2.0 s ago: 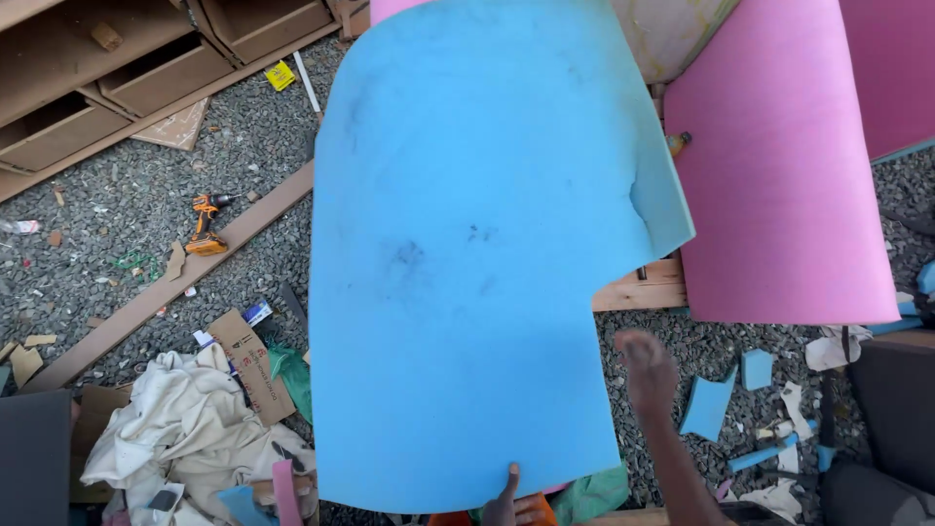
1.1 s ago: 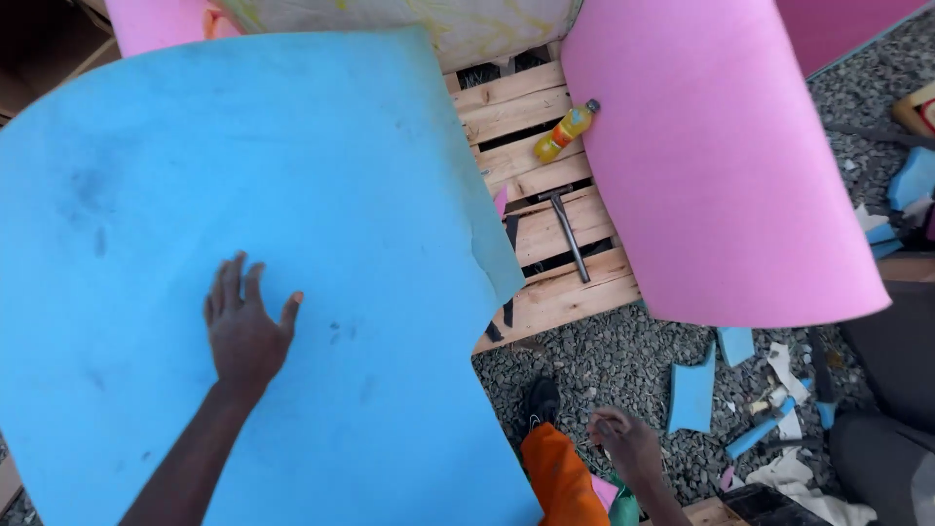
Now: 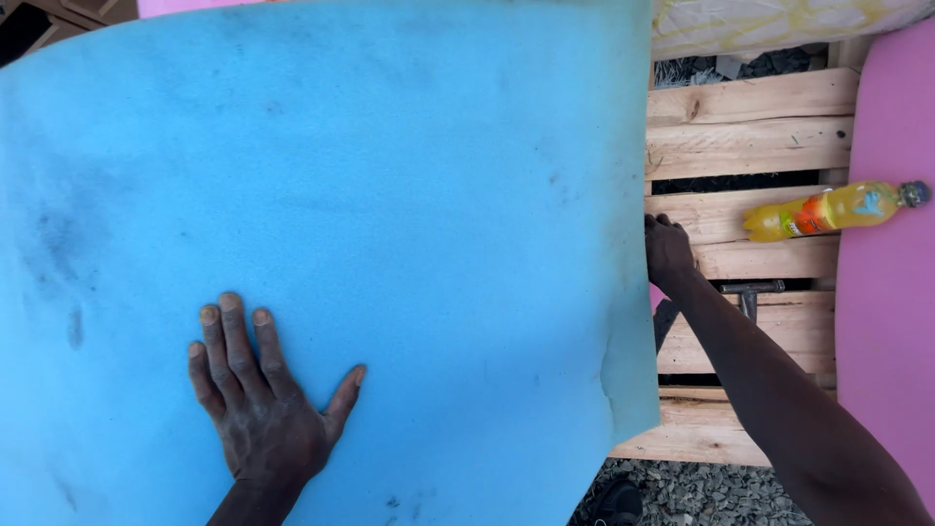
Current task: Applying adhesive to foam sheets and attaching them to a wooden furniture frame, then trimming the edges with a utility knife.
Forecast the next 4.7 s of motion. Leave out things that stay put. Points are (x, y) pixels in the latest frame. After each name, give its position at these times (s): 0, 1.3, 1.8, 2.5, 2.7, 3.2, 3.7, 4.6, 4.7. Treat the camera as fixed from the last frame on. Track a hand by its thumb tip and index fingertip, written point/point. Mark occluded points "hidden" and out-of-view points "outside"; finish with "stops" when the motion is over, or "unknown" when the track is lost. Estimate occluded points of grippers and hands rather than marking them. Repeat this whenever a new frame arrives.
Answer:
large blue foam sheet: (321, 292) (447, 134) (447, 134) (447, 134) (447, 134) (447, 134) (447, 134) hidden hidden
left hand: (362, 365)/(262, 309) outside outside outside unknown
right hand: (643, 245)/(641, 246) outside outside unknown

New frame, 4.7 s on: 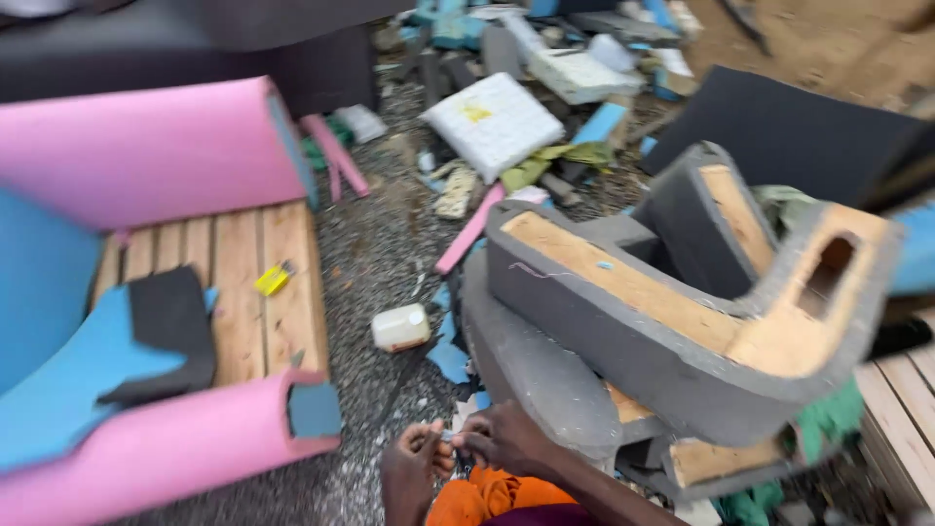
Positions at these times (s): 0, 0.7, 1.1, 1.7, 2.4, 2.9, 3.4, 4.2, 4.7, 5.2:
long thin metal knife: (449, 437) (397, 365) (367, 398) (396, 420) (391, 437) (402, 433) (397, 428) (396, 420) stops
left hand: (438, 426)/(443, 441) (397, 349)/(390, 374) (372, 381)/(360, 409) (394, 403)/(382, 429) (397, 423)/(385, 445) (403, 422)/(395, 438) (394, 417)/(391, 420) (390, 387)/(389, 411) (378, 367)/(381, 373) (394, 393)/(389, 409)
right hand: (460, 441)/(473, 455) (394, 366)/(395, 386) (357, 402)/(356, 426) (392, 421)/(385, 454) (387, 442)/(384, 465) (405, 443)/(395, 469) (397, 445)/(392, 466) (398, 445)/(394, 458) (398, 445)/(396, 466) (399, 442)/(398, 466)

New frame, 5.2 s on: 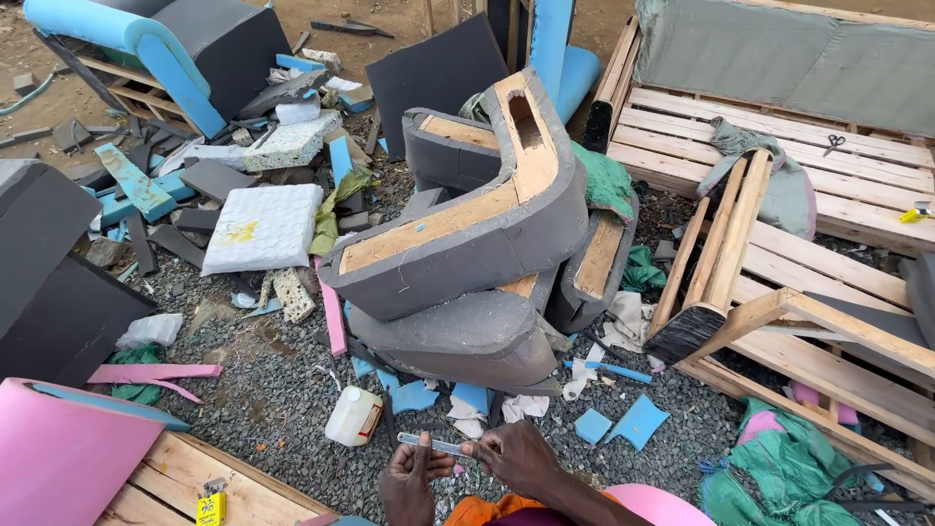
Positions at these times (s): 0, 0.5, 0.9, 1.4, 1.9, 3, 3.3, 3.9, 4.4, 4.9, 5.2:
left hand: (423, 441)/(433, 455) (418, 444)/(423, 457) (438, 444)/(439, 450) (437, 440)/(451, 457) (436, 441)/(449, 452) (438, 434)/(446, 441) (436, 436)/(442, 443) (440, 439)/(444, 449) (439, 441)/(441, 452) (437, 439)/(438, 448) (443, 435)/(445, 445)

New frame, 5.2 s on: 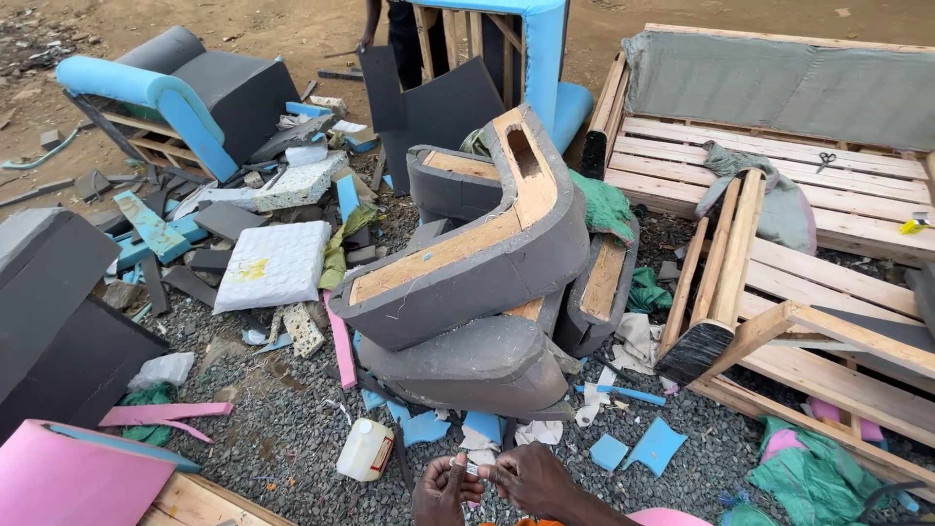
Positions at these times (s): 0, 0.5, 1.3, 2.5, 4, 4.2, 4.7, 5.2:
long thin metal knife: (473, 469) (489, 470) (510, 436) (568, 429) (559, 481) (557, 481) (556, 465) (555, 468)
left hand: (458, 459)/(460, 470) (470, 452)/(473, 462) (504, 420)/(503, 429) (564, 399)/(564, 432) (531, 424)/(536, 440) (531, 425)/(535, 441) (540, 427)/(545, 442) (537, 428)/(543, 442)
right hand: (481, 472)/(507, 496) (499, 470)/(525, 506) (525, 438)/(558, 471) (590, 448)/(585, 509) (609, 443)/(631, 370) (586, 458)/(589, 413) (561, 497)/outside (558, 496)/outside

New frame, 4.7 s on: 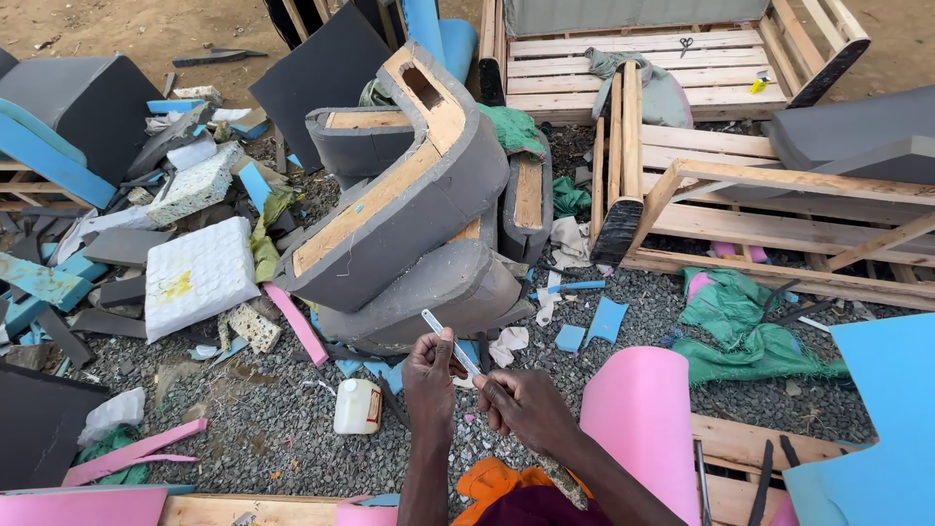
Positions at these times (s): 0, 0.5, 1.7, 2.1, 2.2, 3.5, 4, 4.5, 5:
long thin metal knife: (467, 362) (468, 365) (479, 388) (473, 382) (457, 355) (448, 368) (456, 382) (443, 381) (437, 369)
left hand: (447, 334)/(456, 347) (445, 336)/(455, 348) (446, 337)/(453, 351) (438, 335)/(447, 351) (438, 331)/(448, 346) (429, 338)/(435, 347) (440, 353)/(451, 376) (433, 354)/(439, 378) (427, 345)/(436, 366)
right hand: (476, 387)/(483, 414) (473, 387)/(483, 417) (478, 247)/(498, 187) (470, 326)/(470, 302) (463, 368)/(465, 374) (464, 400)/(460, 423) (465, 416)/(474, 451) (450, 404)/(465, 446) (449, 406)/(455, 437)

